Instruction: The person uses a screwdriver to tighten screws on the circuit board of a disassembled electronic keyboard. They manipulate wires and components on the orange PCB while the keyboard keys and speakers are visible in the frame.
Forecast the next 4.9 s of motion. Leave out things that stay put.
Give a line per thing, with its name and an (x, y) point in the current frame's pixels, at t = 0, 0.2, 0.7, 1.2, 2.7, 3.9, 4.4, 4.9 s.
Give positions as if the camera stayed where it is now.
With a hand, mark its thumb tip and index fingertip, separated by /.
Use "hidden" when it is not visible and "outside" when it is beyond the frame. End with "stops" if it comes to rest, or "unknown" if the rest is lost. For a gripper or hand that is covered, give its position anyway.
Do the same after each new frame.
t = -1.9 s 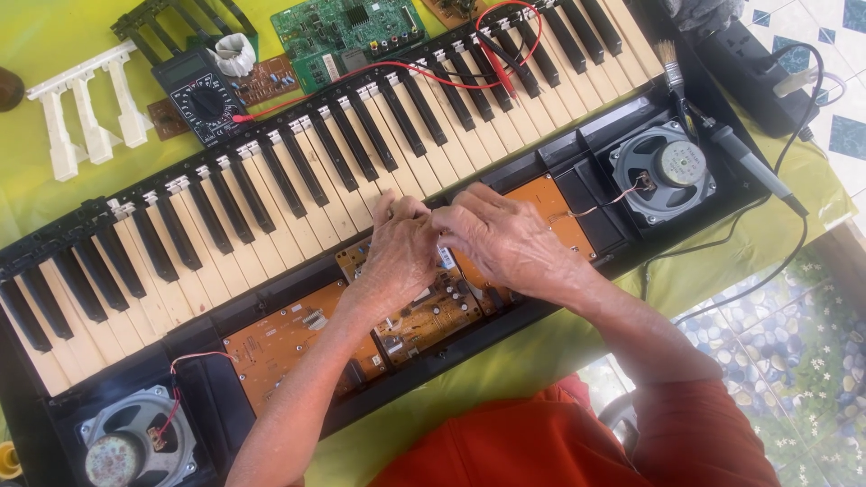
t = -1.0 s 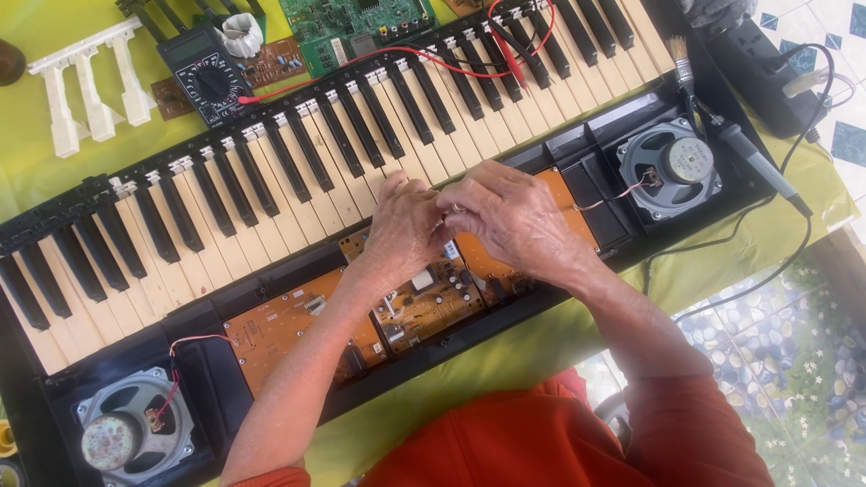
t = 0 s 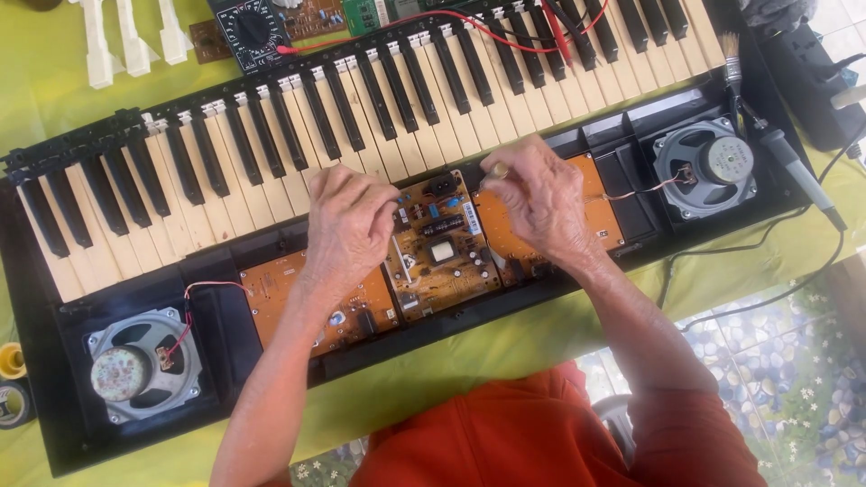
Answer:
small metal screwdriver with brass cap: (498, 172) (511, 158) (432, 196) (433, 189) hidden (432, 197) (439, 197) (445, 194)
left hand: (393, 199)/(396, 195) (420, 206)/(411, 194) (426, 208)/(416, 208) (427, 204)/(415, 211) (414, 212)/(411, 208) (421, 205)/(413, 207) stops
right hand: (489, 177)/(490, 165) (507, 161)/(503, 149) (423, 201)/(447, 197) (433, 197)/(449, 206) (431, 193)/(405, 208) (422, 197)/(428, 195) (424, 204)/(425, 194) (424, 187)/(424, 191)

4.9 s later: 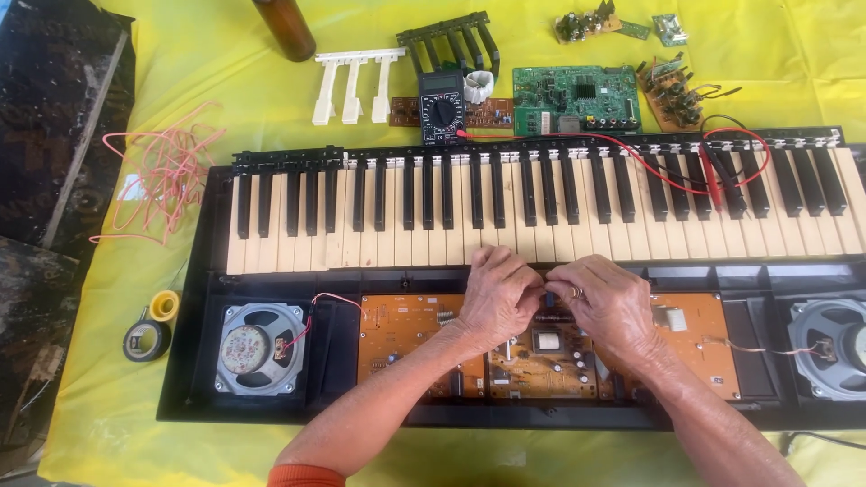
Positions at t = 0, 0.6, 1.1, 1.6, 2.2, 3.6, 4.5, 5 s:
small metal screwdriver with brass cap: (572, 291) (564, 295) (563, 294) (555, 295) (592, 293) (571, 297) (603, 297) (558, 302)
left hand: (541, 288)/(532, 290) (531, 288)/(528, 291) (528, 288)/(525, 293) (532, 288)/(528, 290) (520, 294)/(531, 288) (537, 287)/(531, 286) (510, 273)/(522, 269) (520, 300)/(516, 292)
right hand: (554, 278)/(553, 282) (551, 283)/(556, 285) (559, 287)/(560, 288) (553, 287)/(556, 288) (569, 286)/(566, 284) (550, 294)/(553, 294) (580, 270)/(577, 264) (544, 296)/(552, 292)

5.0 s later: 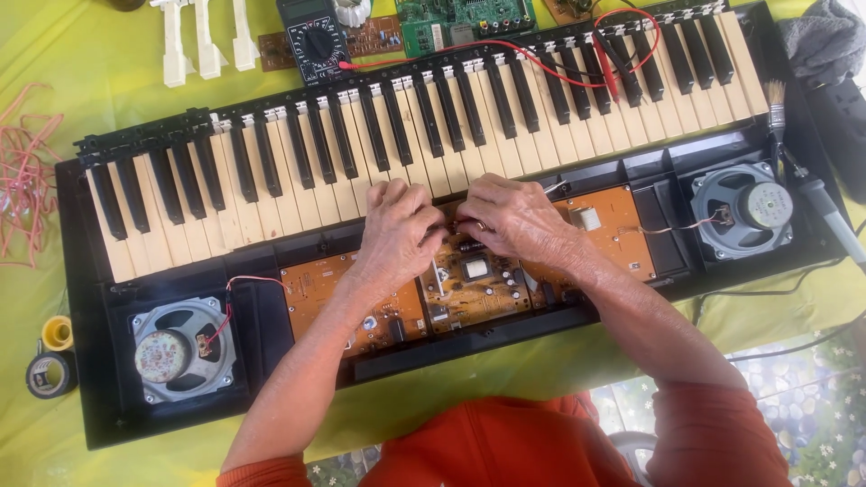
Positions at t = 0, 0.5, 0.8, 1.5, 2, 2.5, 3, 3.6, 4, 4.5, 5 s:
small metal screwdriver with brass cap: (478, 226) (471, 225) (478, 222) (517, 202) (485, 194) (476, 205) (473, 206) (468, 213) stops
left hand: (442, 233)/(434, 226) (444, 222)/(435, 221) (442, 222)/(435, 223) (427, 212)/(434, 211) (443, 218)/(443, 216) (457, 221)/(447, 220) stops
right hand: (463, 224)/(469, 218) (459, 215)/(467, 216) (458, 213)/(466, 214) (473, 191)/(469, 191) (451, 182)/(454, 185) (464, 207)/(468, 207) stops

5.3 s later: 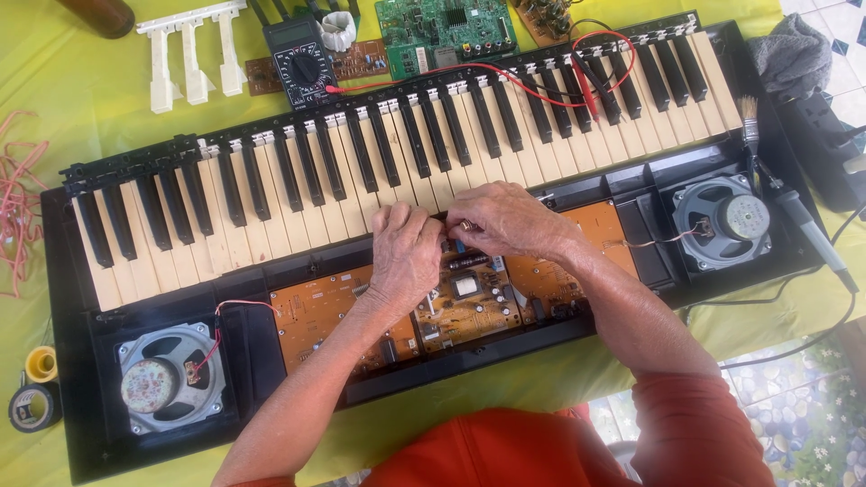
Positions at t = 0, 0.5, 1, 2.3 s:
small metal screwdriver with brass cap: (461, 226) (460, 229) (493, 190) (460, 223)
right hand: (459, 227)/(460, 233) (453, 230)/(455, 235) (455, 191)/(455, 192) (451, 224)/(448, 228)

